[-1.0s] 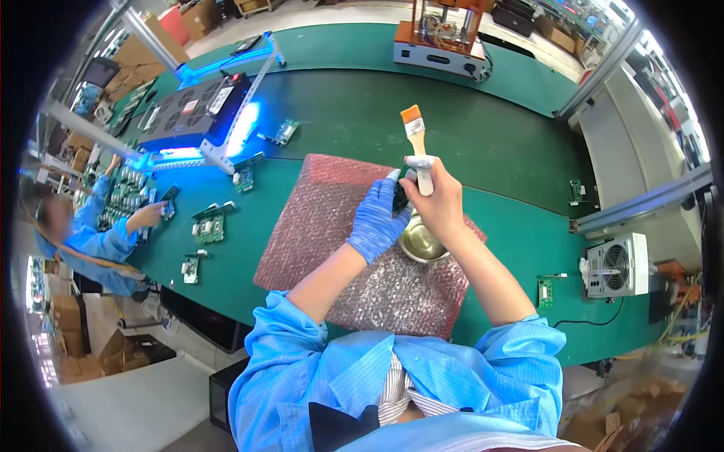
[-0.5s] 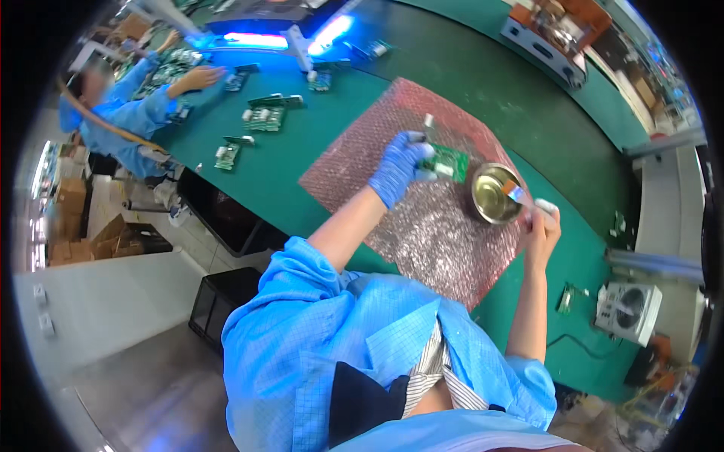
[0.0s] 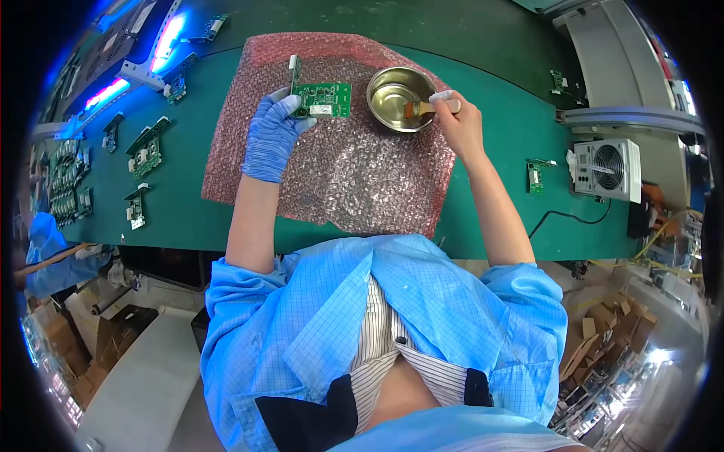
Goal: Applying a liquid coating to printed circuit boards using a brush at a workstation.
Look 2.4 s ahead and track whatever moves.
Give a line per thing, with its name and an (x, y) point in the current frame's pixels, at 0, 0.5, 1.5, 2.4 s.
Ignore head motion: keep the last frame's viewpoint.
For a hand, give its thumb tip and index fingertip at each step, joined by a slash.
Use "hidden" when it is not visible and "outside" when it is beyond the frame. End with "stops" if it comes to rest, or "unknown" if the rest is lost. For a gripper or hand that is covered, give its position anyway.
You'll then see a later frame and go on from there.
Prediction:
green circuit board with metal bracket: (321, 99) (352, 97) (369, 120) (363, 103)
wooden brush with orange bristles: (432, 107) (475, 100) (425, 91) (419, 109)
left hand: (291, 100)/(291, 89) (317, 83)/(327, 75) (349, 91)/(357, 83) (343, 85)/(347, 74)
right hand: (438, 99)/(435, 96) (503, 96)/(494, 95) (450, 90)/(438, 80) (437, 110)/(430, 105)

